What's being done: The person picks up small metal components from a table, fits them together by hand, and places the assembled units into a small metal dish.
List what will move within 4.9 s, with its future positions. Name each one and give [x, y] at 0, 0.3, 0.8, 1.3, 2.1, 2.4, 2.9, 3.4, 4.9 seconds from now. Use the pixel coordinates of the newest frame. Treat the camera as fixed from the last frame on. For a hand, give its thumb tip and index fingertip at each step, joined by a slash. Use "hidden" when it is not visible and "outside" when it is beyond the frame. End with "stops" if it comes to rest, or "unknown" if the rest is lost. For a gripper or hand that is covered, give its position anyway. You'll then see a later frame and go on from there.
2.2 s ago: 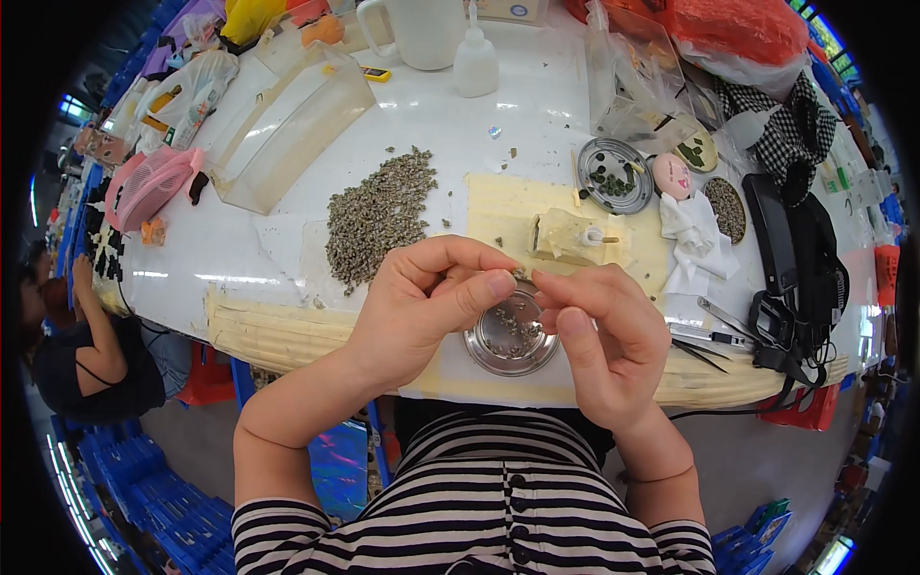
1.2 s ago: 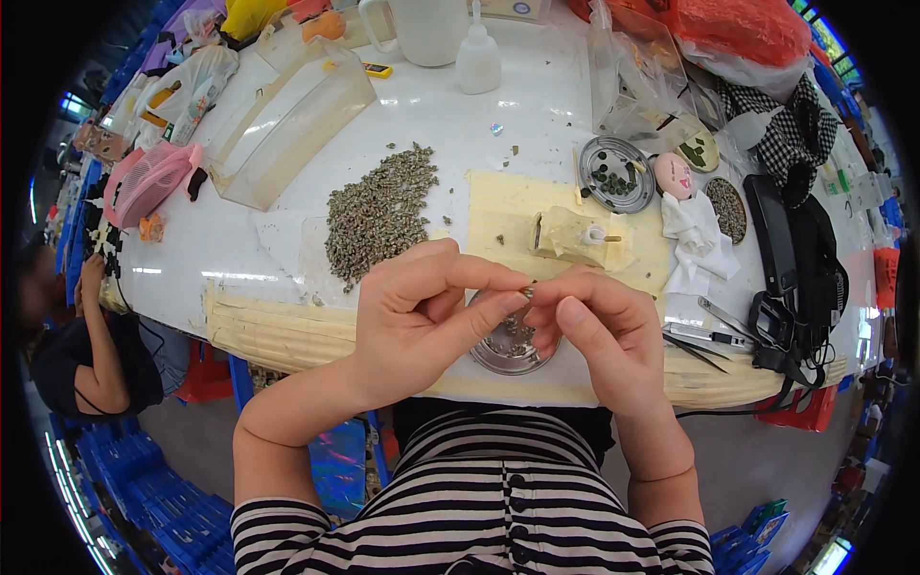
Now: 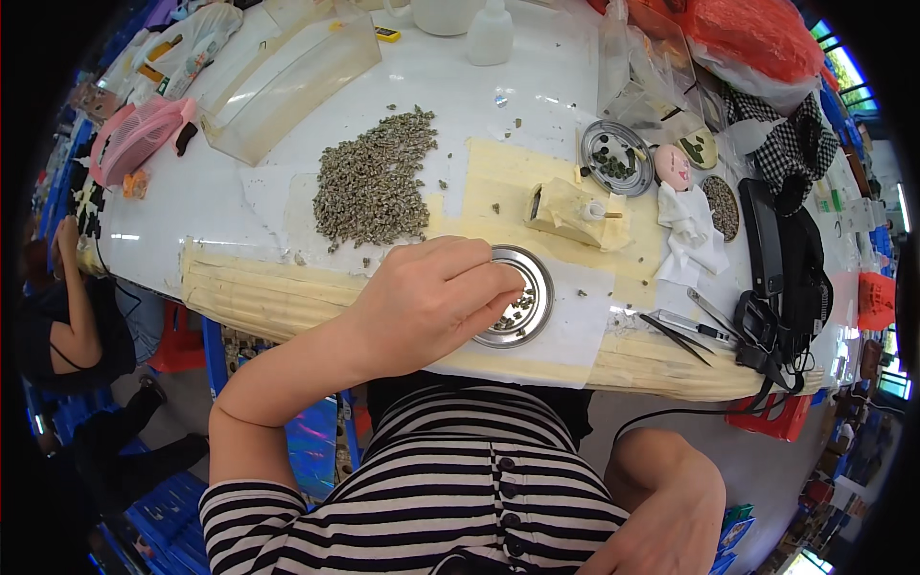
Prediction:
small metal component: [530, 289] [531, 293] [534, 298] [534, 297] [536, 300] [534, 303] [504, 281] [473, 258] [542, 301]
left hand: [505, 296]/[516, 285] [505, 298]/[522, 287] [511, 303]/[523, 284] [508, 308]/[522, 286] [505, 304]/[525, 286] [504, 304]/[525, 289] [498, 290]/[512, 276] [408, 173]/[511, 194] [521, 319]/[533, 288]
right hand: outside outside [538, 302]/[547, 284] [540, 298]/[547, 286] [538, 300]/[548, 290] [536, 306]/[545, 294] [554, 289]/[569, 269] [548, 290]/[556, 273] [541, 296]/[554, 288]

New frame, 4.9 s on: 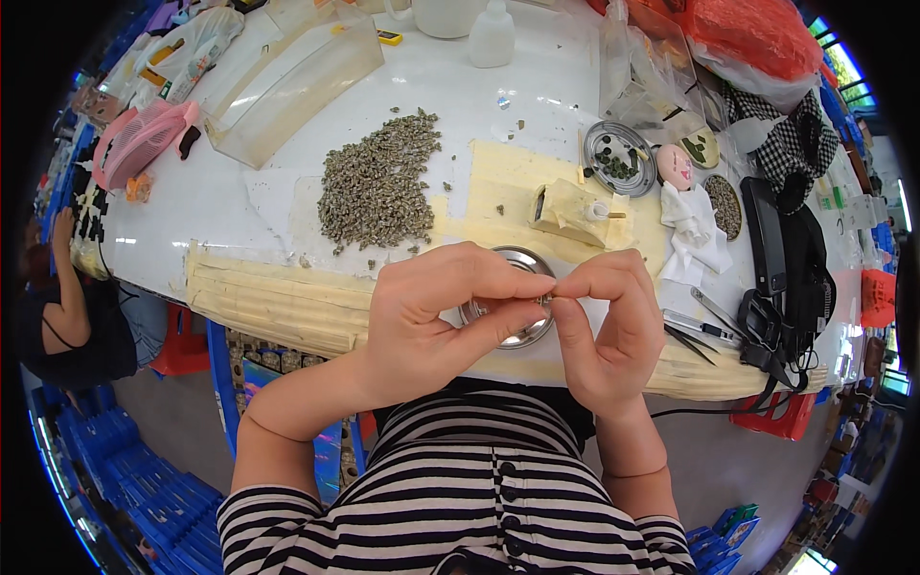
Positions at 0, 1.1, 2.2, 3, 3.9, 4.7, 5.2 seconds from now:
left hand: [526, 318]/[538, 288] [522, 295]/[539, 272] [518, 296]/[536, 269] [523, 306]/[542, 280] [515, 316]/[529, 300] [518, 308]/[532, 286] [521, 311]/[542, 288]

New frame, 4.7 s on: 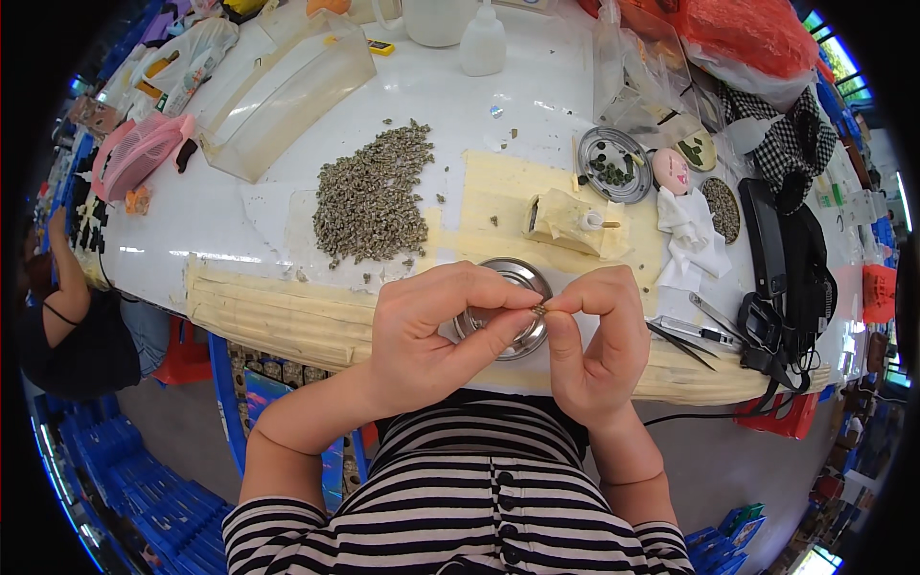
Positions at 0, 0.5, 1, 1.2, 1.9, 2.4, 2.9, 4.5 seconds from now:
small metal component: [540, 309] [539, 309] [537, 319] [537, 317] [532, 316] [531, 312] [537, 258] hidden
thin wooden applicator stick: [609, 224] [609, 224] [609, 224] [609, 224] [609, 224] [609, 224] [609, 224] [585, 279]
left hand: [513, 320]/[526, 298] [514, 323]/[536, 300] [519, 325]/[539, 306] [517, 330]/[539, 301] [512, 327]/[529, 305] [510, 325]/[519, 301] [514, 272]/[525, 252] unknown
right hand: [539, 307]/[555, 307] [535, 312]/[552, 306] [537, 314]/[555, 310] [534, 314]/[551, 309] [530, 311]/[543, 307] [534, 311]/[543, 304] [629, 246]/[644, 216] [614, 281]/[608, 267]

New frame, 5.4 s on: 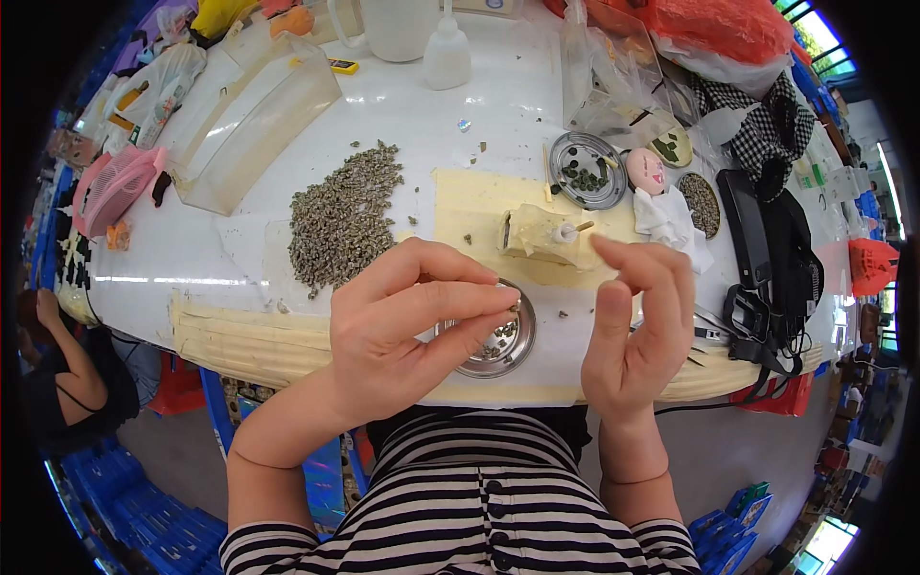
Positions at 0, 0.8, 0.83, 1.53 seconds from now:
right hand: [581, 275]/[591, 243] [521, 322]/[524, 294] [520, 321]/[522, 292] [507, 324]/[518, 301]

